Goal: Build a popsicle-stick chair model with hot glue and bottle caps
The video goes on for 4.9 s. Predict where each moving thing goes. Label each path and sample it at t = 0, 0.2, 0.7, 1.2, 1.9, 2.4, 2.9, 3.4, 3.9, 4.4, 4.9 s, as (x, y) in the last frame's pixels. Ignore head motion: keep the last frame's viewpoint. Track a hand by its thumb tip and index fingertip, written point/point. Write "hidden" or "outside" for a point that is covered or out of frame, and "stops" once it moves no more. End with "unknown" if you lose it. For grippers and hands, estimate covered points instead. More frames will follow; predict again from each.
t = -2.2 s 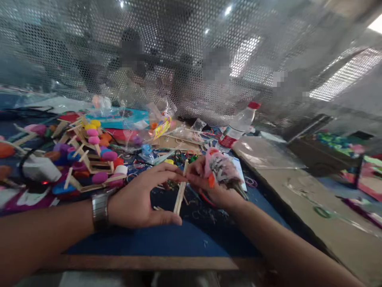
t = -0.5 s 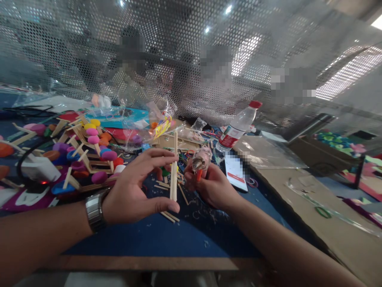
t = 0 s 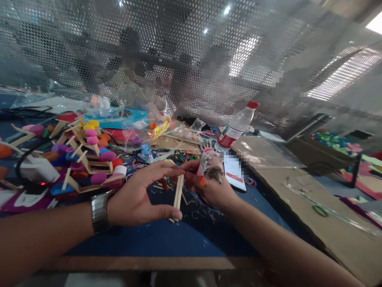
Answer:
pink hot glue gun: (211, 164) (214, 163) (217, 163) (222, 159) (223, 165) (218, 166) (214, 169) (212, 170) (214, 171) stops
glued wooden stick assembly: (178, 191) (177, 186) (177, 188) (179, 197) (181, 204) (181, 202) (181, 200) (181, 197) (180, 197) (180, 196) (178, 192)
left hand: (184, 220)/(189, 175) (183, 212)/(186, 169) (183, 213)/(186, 172) (183, 226)/(188, 186) (181, 236)/(191, 192) (182, 231)/(190, 189) (182, 231)/(191, 187) (184, 228)/(193, 182) (185, 228)/(190, 183) (185, 226)/(189, 183) (184, 221)/(186, 179)
right hand: (181, 176)/(183, 173) (183, 172)/(186, 170) (185, 174)/(187, 171) (189, 169)/(193, 164) (188, 172)/(189, 165) (185, 174)/(187, 162) (180, 181)/(183, 160) (181, 183)/(178, 158) (183, 190)/(176, 159) (182, 192)/(173, 157) (184, 186)/(178, 153)

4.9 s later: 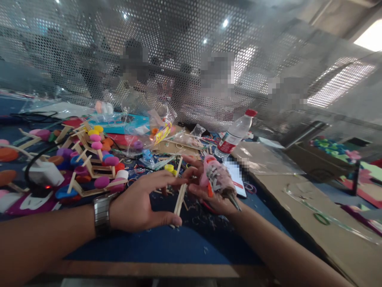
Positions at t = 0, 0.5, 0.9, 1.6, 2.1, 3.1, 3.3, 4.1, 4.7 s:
glued wooden stick assembly: (180, 197) (181, 204) (182, 209) (182, 209) (181, 206) (180, 200) (180, 200) (178, 192) (180, 199)
left hand: (185, 226)/(187, 184) (184, 235)/(192, 192) (183, 241)/(192, 198) (182, 242)/(193, 199) (184, 240)/(193, 193) (185, 229)/(188, 189) (186, 228)/(188, 188) (183, 219)/(186, 177) (185, 227)/(190, 184)
right hand: (186, 191)/(179, 159) (186, 185)/(184, 183) (181, 190)/(185, 184) (184, 187)/(181, 173) (183, 188)/(179, 181) (189, 186)/(187, 185) (191, 187)/(188, 186) (186, 181)/(184, 178) (181, 191)/(182, 185)

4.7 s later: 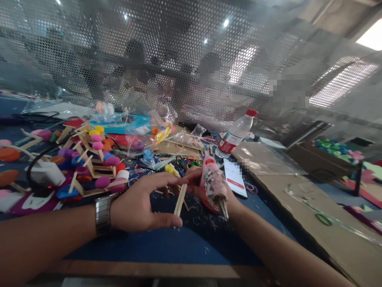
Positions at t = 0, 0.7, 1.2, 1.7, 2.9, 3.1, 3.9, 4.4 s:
pink hot glue gun: (213, 180) (217, 176) (223, 168) (223, 168) (224, 164) (223, 160) (223, 159) (217, 169)
glued wooden stick assembly: (180, 199) (180, 197) (181, 197) (180, 196) (171, 173) (161, 159) (167, 167) (176, 180)
left hand: (186, 227)/(191, 184) (185, 222)/(190, 181) (183, 225)/(190, 181) (184, 223)/(188, 182) (176, 190)/(175, 159) (167, 172)/(165, 148) (174, 179)/(172, 156) (180, 199)/(180, 167)
right hand: (182, 192)/(182, 185) (187, 184)/(189, 182) (192, 175)/(192, 172) (195, 175)/(192, 172) (204, 176)/(201, 187) (199, 170)/(200, 179) (208, 167)/(199, 177) (206, 184)/(185, 187)

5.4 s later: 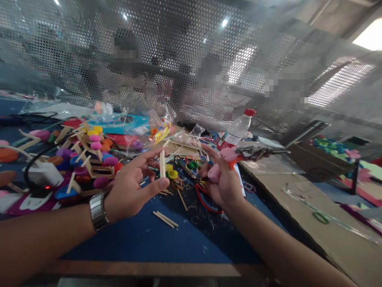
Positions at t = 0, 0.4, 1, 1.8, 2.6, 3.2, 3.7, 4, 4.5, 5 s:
pink hot glue gun: (233, 155) (222, 158) (213, 161) (209, 172) (227, 175) (227, 177) (227, 164) (225, 157) (236, 151) (233, 146)
glued wooden stick assembly: (162, 163) (165, 166) (171, 178) (166, 169) (168, 167) (168, 169) (164, 165) (155, 155) (157, 160) (181, 212)
left hand: (169, 180)/(165, 149) (171, 184)/(168, 153) (177, 201)/(180, 162) (173, 189)/(173, 156) (172, 180)/(179, 159) (172, 178)/(182, 162) (167, 175)/(171, 157) (160, 164)/(159, 147) (163, 172)/(161, 147) (181, 245)/(195, 196)
right hand: (215, 150)/(203, 147) (197, 160)/(192, 153) (185, 187)/(185, 159) (211, 195)/(181, 161) (239, 185)/(181, 163) (242, 187)/(181, 167) (242, 167)/(188, 156) (232, 156)/(202, 164) (231, 143)/(220, 152) (220, 147)/(225, 151)

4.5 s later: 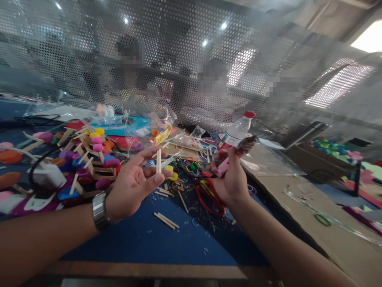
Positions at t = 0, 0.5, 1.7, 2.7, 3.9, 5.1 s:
pink hot glue gun: (236, 152) (233, 147) (220, 159) (208, 170) (206, 178) (205, 177)
glued wooden stick assembly: (159, 161) (182, 213) (174, 186) (175, 184) (179, 193) (178, 193)
left hand: (164, 174)/(163, 149) (182, 246)/(196, 197) (179, 205)/(180, 170) (182, 205)/(180, 169) (183, 217)/(182, 179) (184, 215)/(185, 179)
right hand: (231, 144)/(221, 154) (220, 149)/(226, 153) (196, 165)/(196, 162) (184, 181)/(183, 174) (180, 183)/(182, 184) (179, 183)/(182, 189)

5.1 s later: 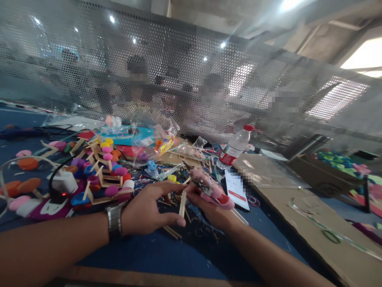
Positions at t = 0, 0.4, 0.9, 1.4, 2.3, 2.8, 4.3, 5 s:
glued wooden stick assembly: (183, 202) (183, 202) (182, 201) (183, 202) (180, 194) (182, 198) (179, 194) (179, 191)
left hand: (189, 223)/(189, 189) (189, 226)/(188, 188) (189, 221)/(187, 188) (189, 224)/(186, 189) (187, 213)/(183, 182) (188, 218)/(187, 185) (184, 210)/(181, 181) (185, 210)/(181, 179)
right hand: (184, 192)/(186, 198) (185, 191)/(189, 198) (184, 193)/(183, 195) (185, 192)/(191, 197) (183, 195)/(189, 203) (185, 204)/(185, 198) (185, 199)/(187, 204) (186, 195)/(183, 191)

